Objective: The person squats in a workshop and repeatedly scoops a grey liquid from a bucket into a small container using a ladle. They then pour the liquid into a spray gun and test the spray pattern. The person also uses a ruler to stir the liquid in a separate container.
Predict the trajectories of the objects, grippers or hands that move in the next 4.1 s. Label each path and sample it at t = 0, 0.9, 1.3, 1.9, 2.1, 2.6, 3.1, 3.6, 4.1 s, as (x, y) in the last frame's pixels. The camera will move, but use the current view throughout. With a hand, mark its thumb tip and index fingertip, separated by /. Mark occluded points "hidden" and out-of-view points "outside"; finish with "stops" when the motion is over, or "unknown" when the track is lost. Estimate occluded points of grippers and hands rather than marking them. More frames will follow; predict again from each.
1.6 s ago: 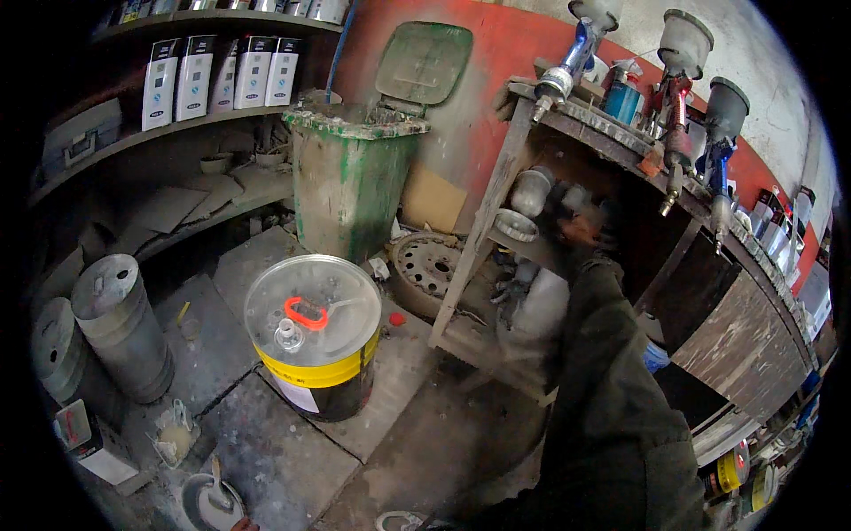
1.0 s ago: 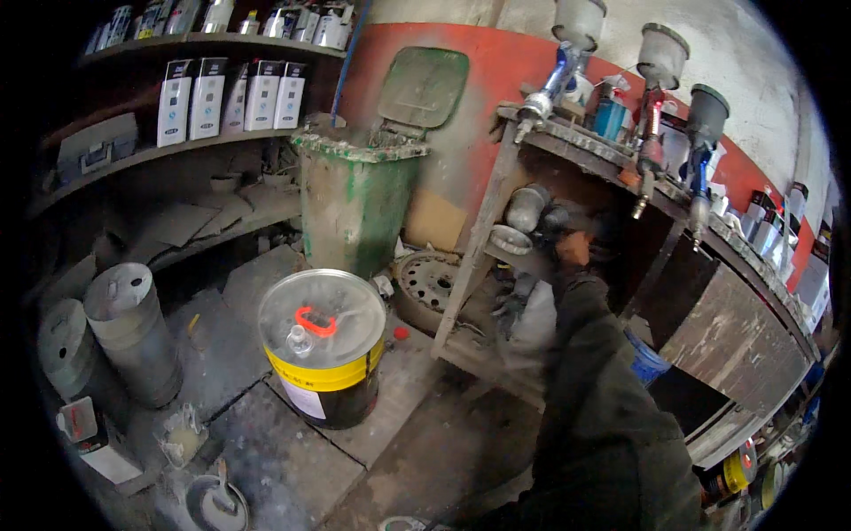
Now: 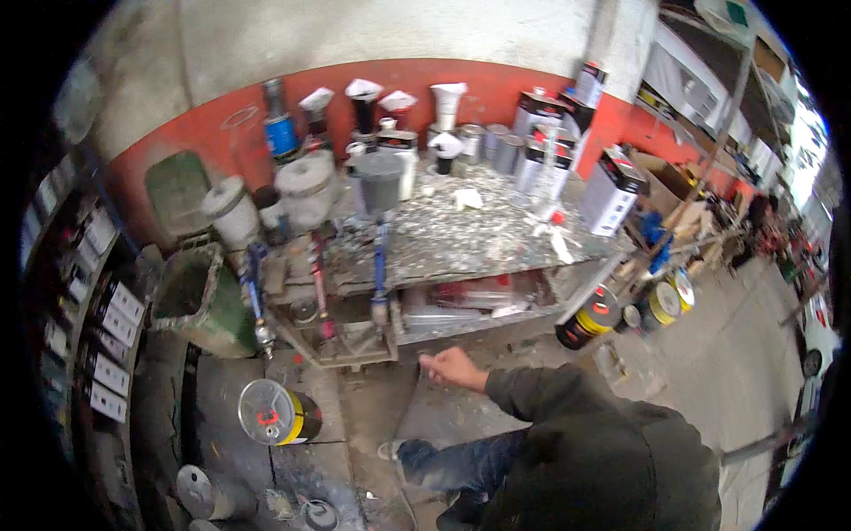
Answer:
perforated metal mixing ruler: (547, 173) (551, 141) (535, 157) (253, 329) (173, 322) (168, 263) (193, 265) (194, 372) outside
small clear plastic mixing cup: (541, 212) (549, 201) (536, 215) (297, 403) (228, 391) (161, 286) hidden hidden hidden
left hand: (377, 529)/(380, 523) (551, 226)/(532, 209) (544, 237)/(521, 217) (326, 415)/(288, 404) (253, 403)/(219, 388) (183, 318)/(157, 308) outside outside outside/(354, 523)
right hand: (422, 358)/(431, 375) (544, 185)/(550, 183) (538, 183)/(541, 183) (315, 334)/(314, 336) (237, 339)/(239, 342) (182, 260)/(188, 263) (211, 258)/(208, 267) (231, 357)/(223, 366) (325, 516)/(314, 518)

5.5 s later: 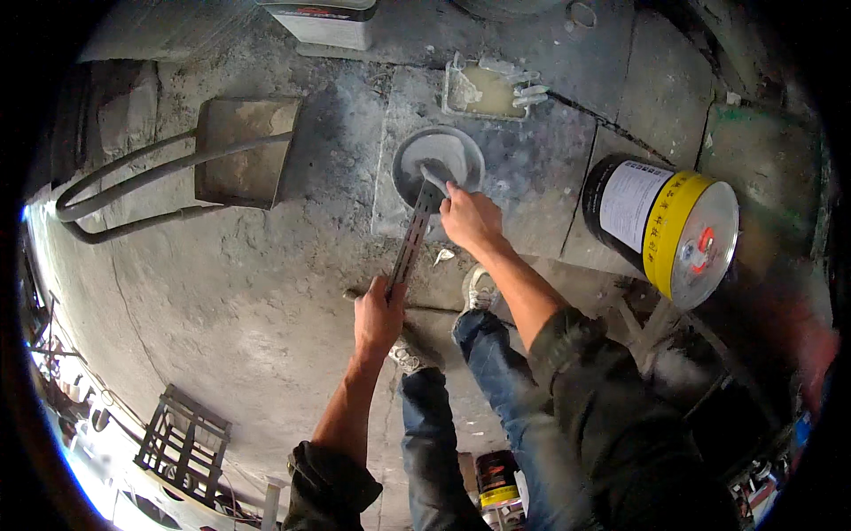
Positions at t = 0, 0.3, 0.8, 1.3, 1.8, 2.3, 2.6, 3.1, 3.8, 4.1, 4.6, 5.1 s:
perforated metal mixing ruler: (414, 239) (401, 238) (410, 220) (394, 241) (399, 235) (411, 217) (406, 234) (407, 234) (382, 407) (490, 526) outside outside
grey paint brush: (437, 181) (449, 164) (451, 172) (419, 206) (425, 196) (460, 170) (446, 185) (455, 179) (523, 250) hidden hidden hidden
white wiping rag: (664, 520) (664, 520) (664, 520) (664, 520) (664, 520) (664, 520) (664, 520) (664, 520) (664, 520) (664, 520) (664, 520) outside
left hand: (400, 282)/(392, 288) (391, 289)/(386, 294) (381, 289)/(383, 259) (388, 287)/(377, 256) (384, 290)/(378, 258) (373, 285)/(377, 254) (389, 282)/(388, 257) (380, 298)/(384, 260) (366, 425)/(377, 416) (453, 516)/(455, 484) outside outside
right hand: (444, 211)/(449, 192) (460, 189)/(461, 174) (454, 195)/(455, 183) (440, 234)/(440, 216) (440, 218)/(442, 200) (463, 194)/(463, 185) (449, 209)/(452, 195) (450, 205)/(452, 186) (533, 433)/(533, 413) outside/(583, 530) outside/(651, 530) outside

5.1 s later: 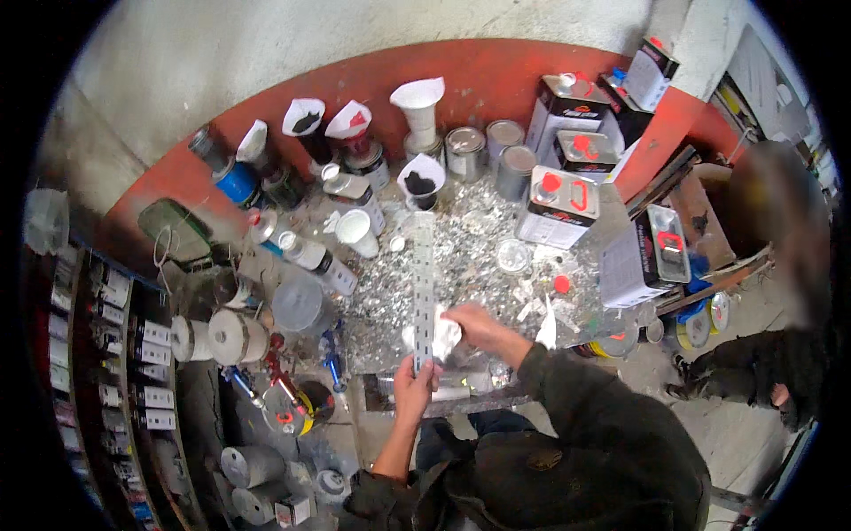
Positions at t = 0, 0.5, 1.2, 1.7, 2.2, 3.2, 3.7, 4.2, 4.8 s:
perforated metal mixing ruler: (423, 292) (469, 289) (451, 348) (449, 337) (360, 219) hidden hidden hidden hidden
white wiping rag: (437, 336) (453, 309) (506, 295) (508, 291) (462, 160) (434, 252) (483, 308) (484, 303) hidden
left hand: (428, 364)/(431, 364) (445, 361)/(439, 363) (412, 397)/(409, 394) (382, 391)/(398, 364) (306, 391)/(294, 375) (272, 381)/(315, 360) (401, 395)/(389, 355) (437, 409)/(435, 403) (612, 448)/(605, 447)
right hand: (447, 308)/(442, 319) (456, 317)/(456, 307) (508, 274)/(504, 273) (518, 289)/(510, 290) (481, 160)/(471, 142) (449, 245)/(449, 254) (500, 305)/(501, 313) (589, 340)/(560, 334) outside

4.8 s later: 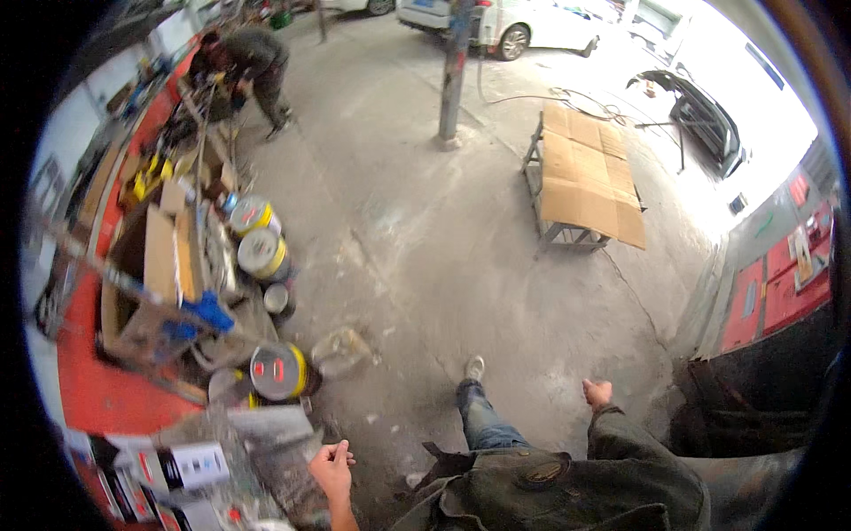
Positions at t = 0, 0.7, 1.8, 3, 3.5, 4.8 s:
left hand: (344, 442)/(346, 449) (450, 188)/(444, 197) (541, 62)/(538, 66) (548, 36)/(547, 38) (568, 37)/(568, 38) (596, 50)/(596, 51)
right hand: (582, 381)/(582, 390) (542, 229)/(539, 232) (561, 112)/(558, 116) (592, 65)/(591, 66) (611, 63)/(611, 65) (635, 76)/(636, 77)

